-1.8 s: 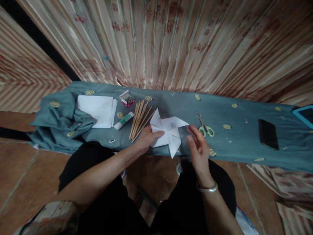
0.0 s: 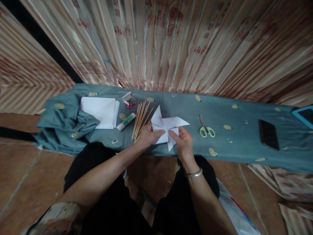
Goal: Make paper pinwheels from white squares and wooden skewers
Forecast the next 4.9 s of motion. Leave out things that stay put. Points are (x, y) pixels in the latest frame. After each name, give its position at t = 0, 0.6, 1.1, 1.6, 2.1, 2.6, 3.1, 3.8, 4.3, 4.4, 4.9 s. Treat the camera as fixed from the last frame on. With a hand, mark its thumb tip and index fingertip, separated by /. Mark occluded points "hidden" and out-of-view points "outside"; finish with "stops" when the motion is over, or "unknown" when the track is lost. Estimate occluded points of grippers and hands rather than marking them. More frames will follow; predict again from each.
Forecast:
white paper pinwheel: (167, 130) (160, 120) (135, 99) (123, 94) (154, 120) (160, 123) stops
left hand: (167, 132)/(164, 126) (161, 123)/(157, 118) (136, 101)/(132, 97) (123, 95)/(122, 93) (153, 122)/(151, 119) (160, 126)/(158, 123) stops
right hand: (169, 131)/(172, 127) (176, 131)/(174, 127) (168, 134)/(168, 132) (158, 134)/(158, 133) (162, 123)/(165, 117) (161, 124)/(165, 122) stops

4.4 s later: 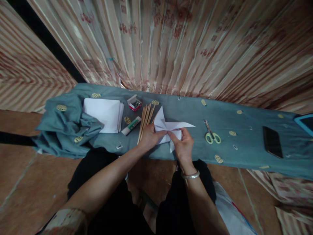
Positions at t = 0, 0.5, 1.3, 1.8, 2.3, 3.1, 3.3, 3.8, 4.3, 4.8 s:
white paper pinwheel: (168, 129) (168, 130) (166, 130) (168, 130) (167, 130) (166, 130) (164, 127) (113, 94) (103, 89) (108, 91)
left hand: (166, 132)/(165, 129) (167, 132)/(165, 128) (166, 131)/(165, 128) (168, 133)/(166, 127) (167, 133)/(164, 129) (166, 132)/(165, 127) (165, 130)/(162, 126) (115, 97)/(111, 94) (105, 93)/(100, 91) (109, 93)/(107, 90)
right hand: (169, 131)/(173, 129) (169, 132)/(172, 128) (168, 132)/(171, 131) (169, 132)/(171, 130) (169, 132)/(171, 130) (168, 132)/(171, 129) (175, 131)/(175, 127) (159, 123)/(156, 123) (137, 104)/(136, 105) (131, 103)/(132, 104)

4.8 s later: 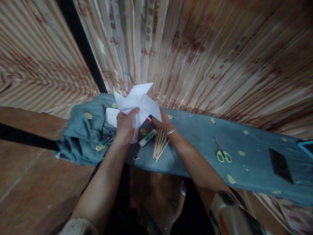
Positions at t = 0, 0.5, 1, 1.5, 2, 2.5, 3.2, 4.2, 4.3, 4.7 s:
white paper pinwheel: (139, 106) (140, 106) (141, 107) (141, 107) (167, 125) (178, 136) (187, 140) (191, 147) stops
small metal thumbtack: hidden hidden hidden hidden (185, 148) (196, 148) (194, 153) (192, 150) stops
left hand: (142, 108)/(137, 104) (143, 109)/(138, 106) (143, 109)/(139, 105) (143, 110)/(139, 106) (169, 127)/(163, 124) (181, 139)/(174, 134) (189, 143)/(184, 139) (191, 149)/(188, 144) (191, 150)/(188, 145) (191, 151)/(188, 147)

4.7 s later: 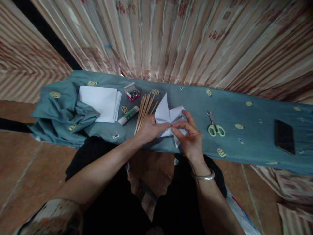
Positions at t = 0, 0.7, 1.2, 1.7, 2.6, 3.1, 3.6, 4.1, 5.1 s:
left hand: (171, 125)/(169, 122) (170, 126)/(169, 122) (170, 126)/(169, 122) (171, 127)/(169, 124) (174, 129)/(171, 124) (176, 130)/(173, 124) (174, 129)/(173, 123) stops
right hand: (172, 128)/(172, 128) (172, 128)/(173, 128) (172, 128)/(173, 128) (172, 129)/(173, 129) (173, 128)/(187, 112) (174, 129)/(186, 114) (173, 128)/(185, 114) (173, 128)/(183, 115) (173, 127)/(181, 118)

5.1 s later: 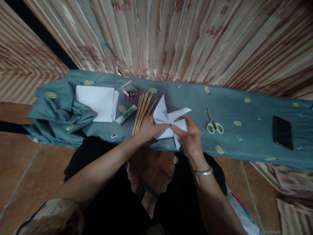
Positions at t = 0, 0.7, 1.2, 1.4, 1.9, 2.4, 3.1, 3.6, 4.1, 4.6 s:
white paper pinwheel: (170, 123) (170, 125) (180, 124) (183, 125) (182, 128) (190, 146) (199, 152) (194, 157) stops
wooden skewer: hidden hidden hidden (149, 118) (151, 114) (174, 130) (175, 136) (169, 138) stops
left hand: (170, 126)/(168, 123) (171, 127)/(168, 125) (155, 110)/(159, 108) (152, 115)/(156, 109) (167, 118)/(166, 114) (174, 133)/(173, 131) (177, 141)/(178, 136) (179, 145)/(182, 138) stops
right hand: (171, 125)/(179, 116) (170, 127)/(177, 119) (182, 126)/(188, 119) (185, 128)/(190, 121) (187, 132)/(194, 119) (197, 149)/(220, 133) (204, 152)/(239, 132) (207, 153)/(238, 138) (206, 154)/(233, 139) (203, 154)/(234, 134)

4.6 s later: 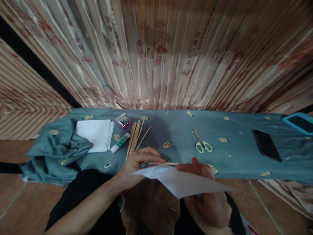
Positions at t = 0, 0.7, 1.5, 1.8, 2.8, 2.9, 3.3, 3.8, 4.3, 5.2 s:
white paper pinwheel: (175, 179) (175, 180) (172, 160) (167, 157) (155, 167) (156, 166) stops
wooden skewer: (155, 164) (154, 164) (150, 183) (149, 188) (153, 204) (153, 202) (153, 203) (153, 202) stops
left hand: (163, 171)/(166, 164) (162, 170)/(166, 164) (164, 168)/(166, 164) (164, 170)/(164, 168) (156, 185)/(155, 180) (157, 184)/(156, 181) (157, 188)/(158, 189) (157, 186)/(157, 199) (156, 184)/(158, 200) (155, 184)/(158, 193)
right hand: (182, 177)/(193, 157) (181, 179)/(195, 157) (178, 158)/(181, 145) (171, 154)/(169, 146) (158, 163)/(155, 154) (158, 163)/(155, 155) (159, 163)/(156, 158) stops

